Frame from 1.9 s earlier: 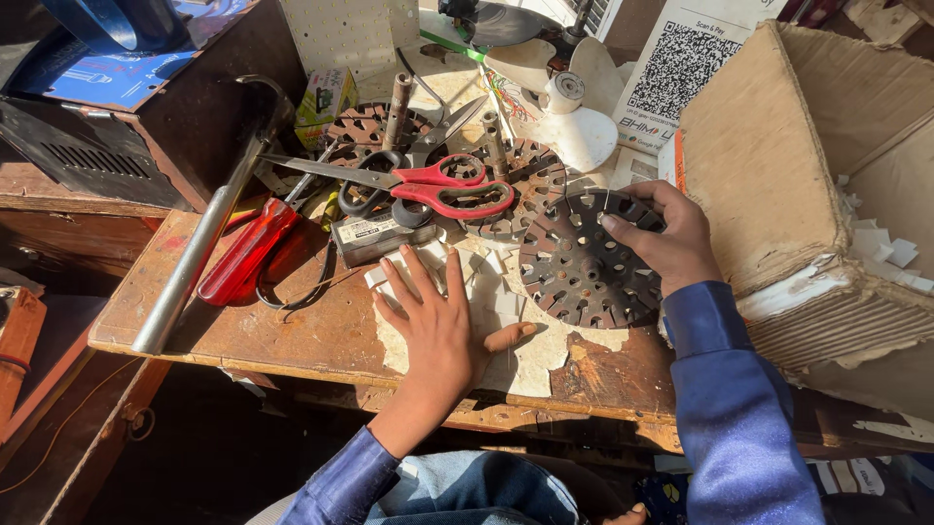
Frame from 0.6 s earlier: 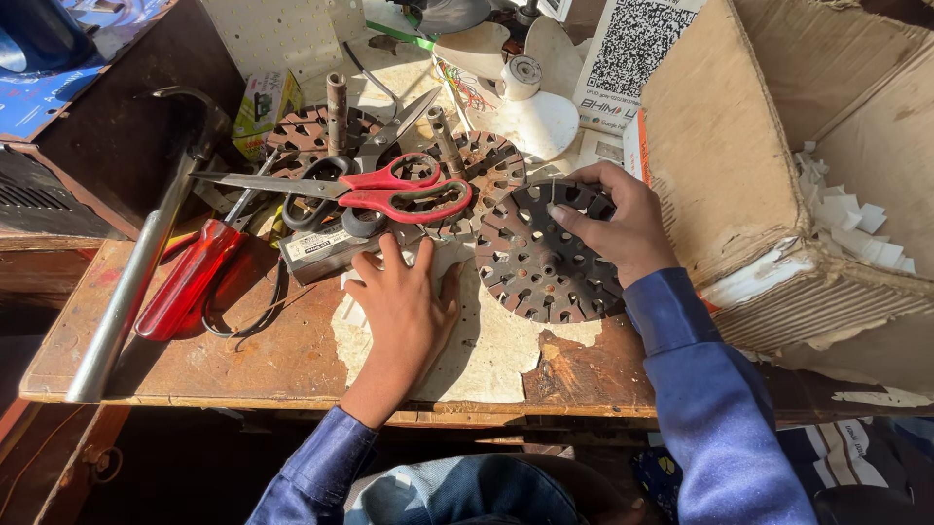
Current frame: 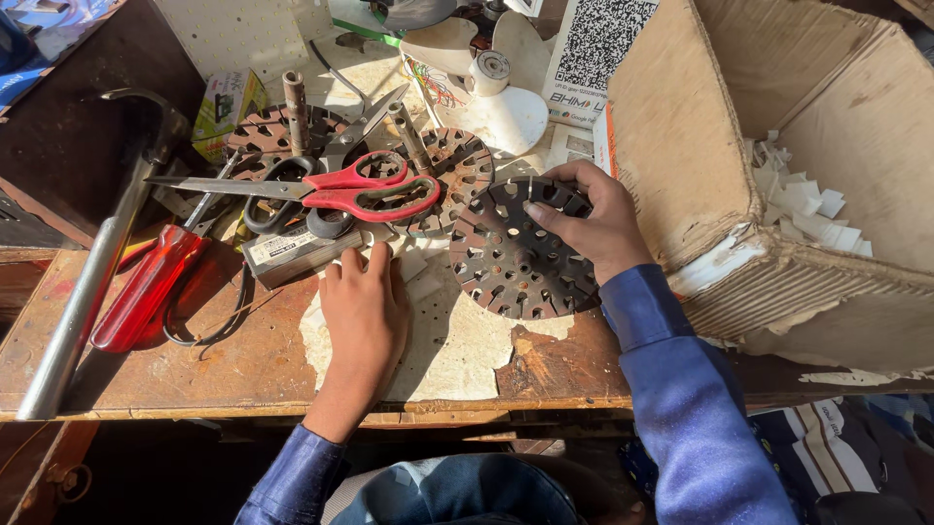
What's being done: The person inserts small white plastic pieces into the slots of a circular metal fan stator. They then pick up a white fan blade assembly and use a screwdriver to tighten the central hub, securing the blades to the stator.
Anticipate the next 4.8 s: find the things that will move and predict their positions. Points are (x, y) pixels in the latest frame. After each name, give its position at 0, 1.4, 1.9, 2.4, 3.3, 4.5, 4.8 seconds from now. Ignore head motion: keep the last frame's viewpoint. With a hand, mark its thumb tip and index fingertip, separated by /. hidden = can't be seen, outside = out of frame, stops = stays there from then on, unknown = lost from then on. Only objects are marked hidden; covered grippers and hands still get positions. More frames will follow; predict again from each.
dark slotted metal stator: (527, 249) (514, 254) (513, 256) (491, 231) (528, 251) stops
bunch of white plastic pieces: (376, 270) (389, 174) (422, 67) (720, 35) hidden hidden hidden
bunch of white plastic pieces: hidden (406, 280) (406, 280) (406, 280) (406, 280) (389, 272) (391, 270)
left hand: (392, 271)/(383, 260) (410, 177)/(398, 168) (454, 56)/(454, 49) (768, 15)/(744, 12) (677, 53)/(661, 20) (462, 303)/(418, 243) (459, 297)/(432, 229)
right hand: (529, 215)/(543, 184) (516, 218)/(531, 166) (514, 219)/(521, 186) (509, 217)/(515, 183) (537, 215)/(542, 179) (533, 222)/(542, 193) (534, 221)/(544, 190)

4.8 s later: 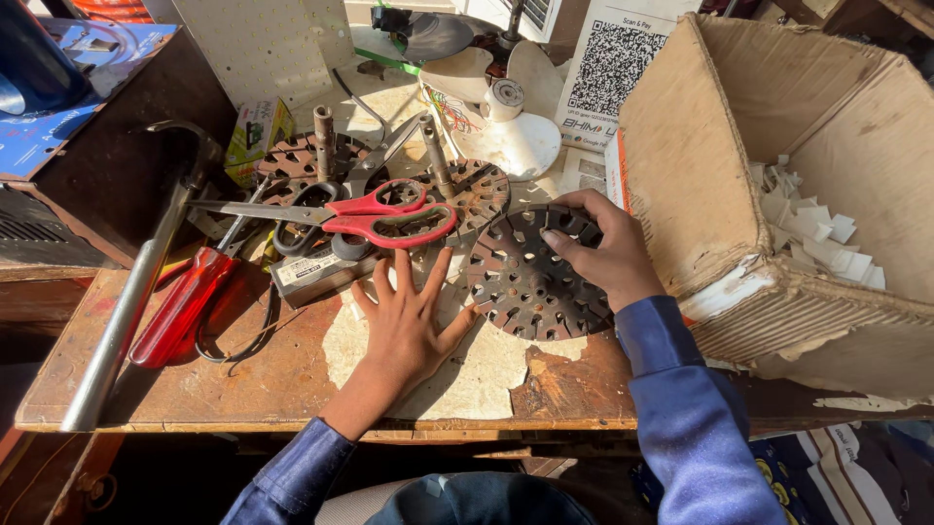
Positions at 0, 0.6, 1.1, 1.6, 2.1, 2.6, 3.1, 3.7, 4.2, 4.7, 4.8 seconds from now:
dark slotted metal stator: (541, 273) (542, 273) (547, 269) (553, 265) (554, 266) (551, 268) (547, 272) (546, 264) (567, 267) (556, 269) (557, 268)
bunch of white plastic pieces: (407, 289) (422, 273) (421, 268) (418, 266) (408, 256) (408, 233) (489, 118) hidden hidden hidden hidden
bunch of white plastic pieces: hidden hidden hidden hidden hidden hidden (410, 342) (410, 342) (410, 342) (408, 324) (407, 312)
left hand: (471, 314)/(446, 247) (477, 301)/(455, 241) (455, 284)/(460, 259) (429, 286)/(450, 251) (404, 283)/(429, 238) (410, 250)/(419, 217) (485, 130)/(486, 101) (925, 162)/(860, 133) (500, 189)/(486, 160) (479, 321)/(432, 270) (460, 312)/(437, 275)
right hand: (546, 240)/(555, 210) (546, 240)/(552, 209) (553, 235)/(559, 207) (563, 233)/(568, 208) (573, 239)/(572, 213) (569, 241)/(569, 216) (562, 245)/(561, 221) (559, 236)/(545, 194) (567, 195)/(575, 200) (539, 214)/(553, 191) (542, 211)/(555, 197)

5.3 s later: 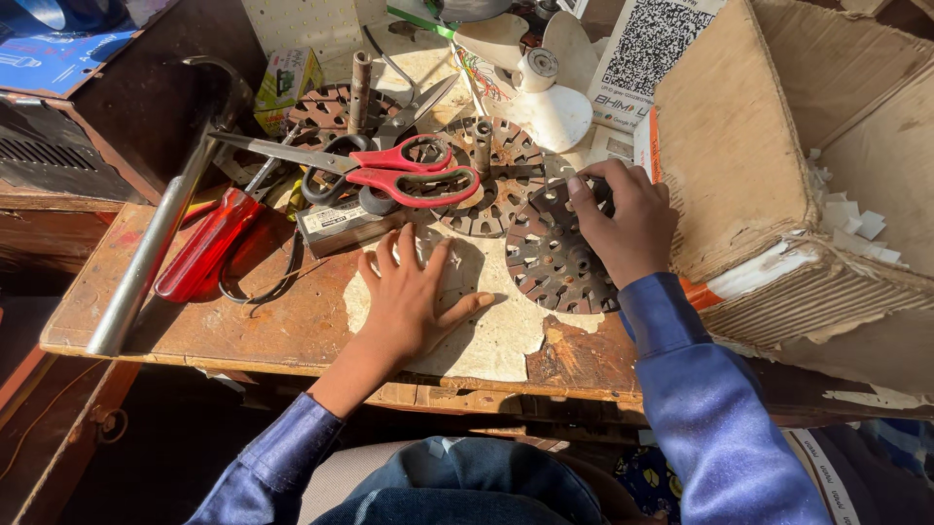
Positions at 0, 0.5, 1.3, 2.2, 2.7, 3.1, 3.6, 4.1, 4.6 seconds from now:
dark slotted metal stator: (575, 248) (573, 246) (571, 244) (570, 247) (563, 246) (576, 249) (568, 247) (587, 263) (567, 247)
bunch of white plastic pieces: (416, 265) (421, 249) (411, 228) (809, 156) hidden hidden hidden hidden hidden
left hand: (472, 285)/(444, 235) (435, 279)/(451, 243) (408, 257)/(427, 218) (902, 245)/(907, 213) (447, 262)/(444, 213) (383, 300)/(396, 259) (769, 292)/(825, 255) (609, 213)/(643, 167) (306, 233)/(295, 221)
right hand: (572, 184)/(588, 179) (568, 180)/(588, 172) (570, 183)/(576, 178) (565, 185)/(578, 177) (544, 185)/(561, 178) (575, 187)/(567, 185) (550, 183)/(561, 174) (571, 165)/(589, 152) (549, 183)/(571, 175)

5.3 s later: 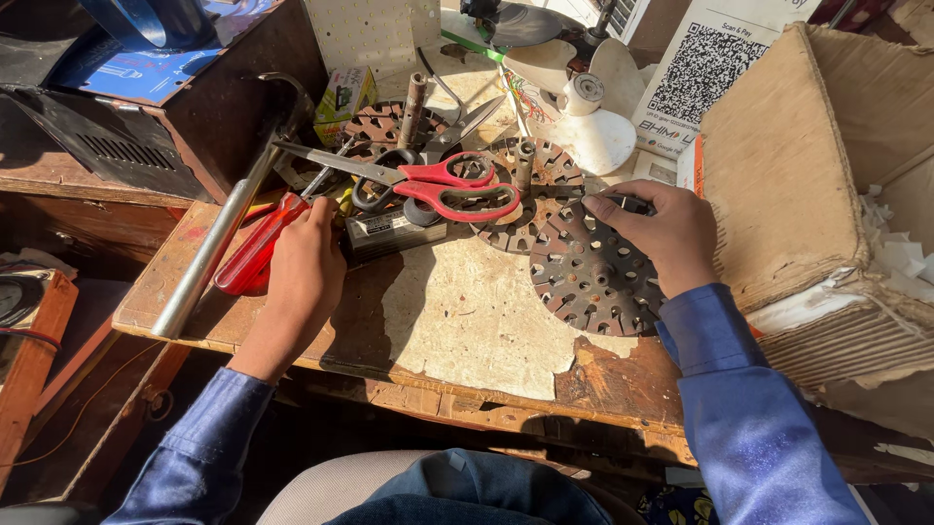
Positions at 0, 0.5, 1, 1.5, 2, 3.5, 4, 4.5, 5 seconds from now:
rusty slotted metal stator: (527, 195) (527, 195) (527, 195) (535, 201) (552, 186) (580, 181) stops
red-handled scissors: (400, 178) (400, 178) (400, 178) (400, 178) (400, 178) (455, 241) (504, 230) (491, 191) (491, 191)
left hand: (330, 234)/(331, 222) (387, 252)/(356, 204) (405, 257)/(383, 227) (529, 195)/(518, 142) (613, 179)/(610, 154) (447, 333)/(460, 327) (476, 307)/(514, 293) (345, 219)/(339, 180) (347, 228)/(354, 165)
right hand: (589, 205)/(607, 203) (583, 204)/(605, 201) (584, 211)/(607, 206) (594, 221)/(606, 216) (600, 229)/(614, 222) (604, 221)/(619, 216) (601, 223)/(620, 218) (598, 218)/(622, 211) (594, 214)/(616, 207)

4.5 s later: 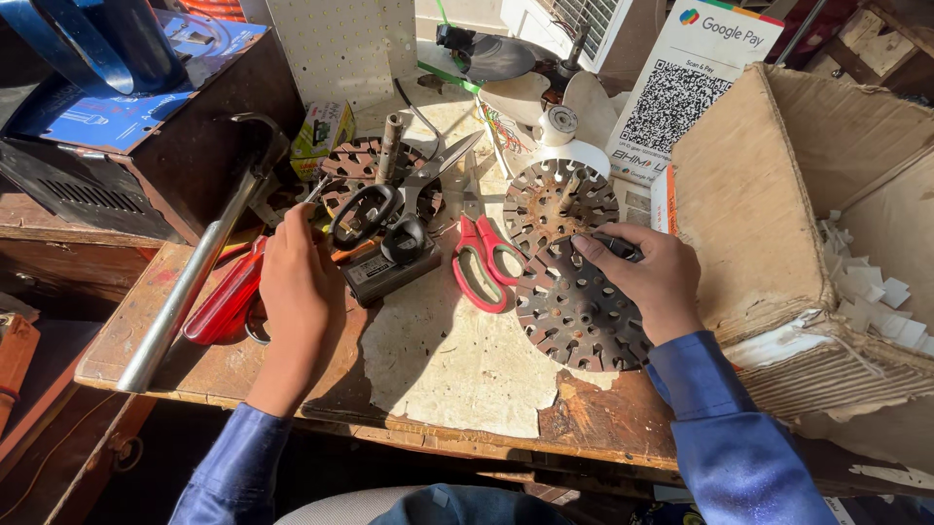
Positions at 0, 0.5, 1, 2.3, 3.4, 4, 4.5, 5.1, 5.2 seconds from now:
dark slotted metal stator: (585, 303) (585, 300) (581, 299) (576, 292) (592, 299) (594, 299) (595, 298) (605, 293) (602, 292)
dark toothbrush: hidden hidden hidden (510, 325) (519, 264) (521, 290) (526, 290) (541, 333) (545, 321)
left hand: (325, 249)/(318, 211) (327, 256)/(333, 194) (326, 245)/(323, 196) (474, 338)/(482, 314) (481, 285)/(473, 259) (488, 287)/(482, 265) (494, 300)/(482, 273) (508, 319)/(498, 303) (507, 320)/(492, 308)
right hand: (577, 242)/(600, 234) (573, 238)/(594, 230) (572, 235)/(595, 224) (566, 231)/(587, 226) (602, 245)/(609, 234) (609, 243)/(614, 234) (612, 242)/(616, 233) (627, 233)/(627, 227) (623, 232)/(625, 227)

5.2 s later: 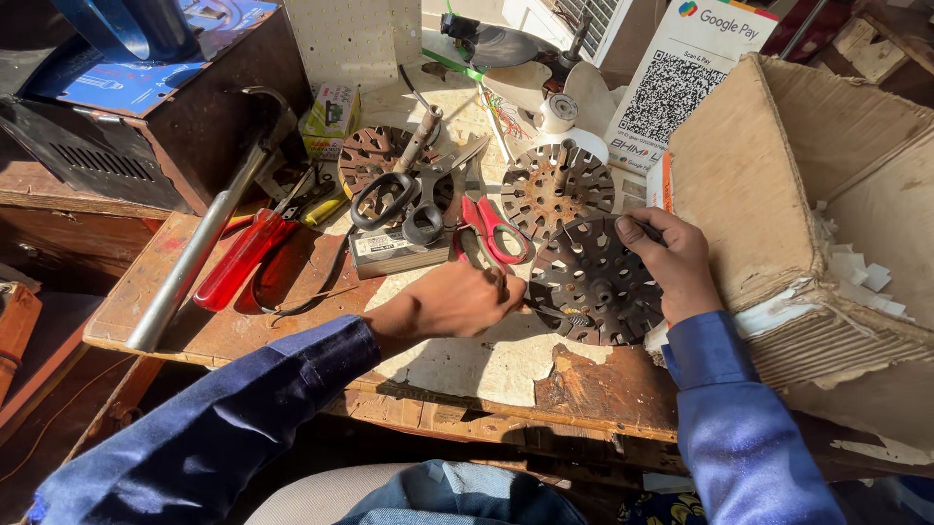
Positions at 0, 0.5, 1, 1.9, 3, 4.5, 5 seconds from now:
dark slotted metal stator: (597, 281) (589, 277) (560, 263) (579, 274) stops
dark toothbrush: (540, 308) (526, 304) (505, 280) (526, 285) (515, 220) (521, 233) (531, 279)
left hand: (503, 306)/(489, 295) (492, 287)/(489, 270) (465, 280)/(469, 258) (484, 285)/(491, 266) (472, 225)/(465, 205) (484, 244)/(473, 214) (492, 280)/(487, 255)
right hand: (619, 222)/(620, 218) (619, 249)/(631, 218) (570, 213)/(594, 199) (609, 248)/(603, 228) (618, 260)/(613, 242) stops

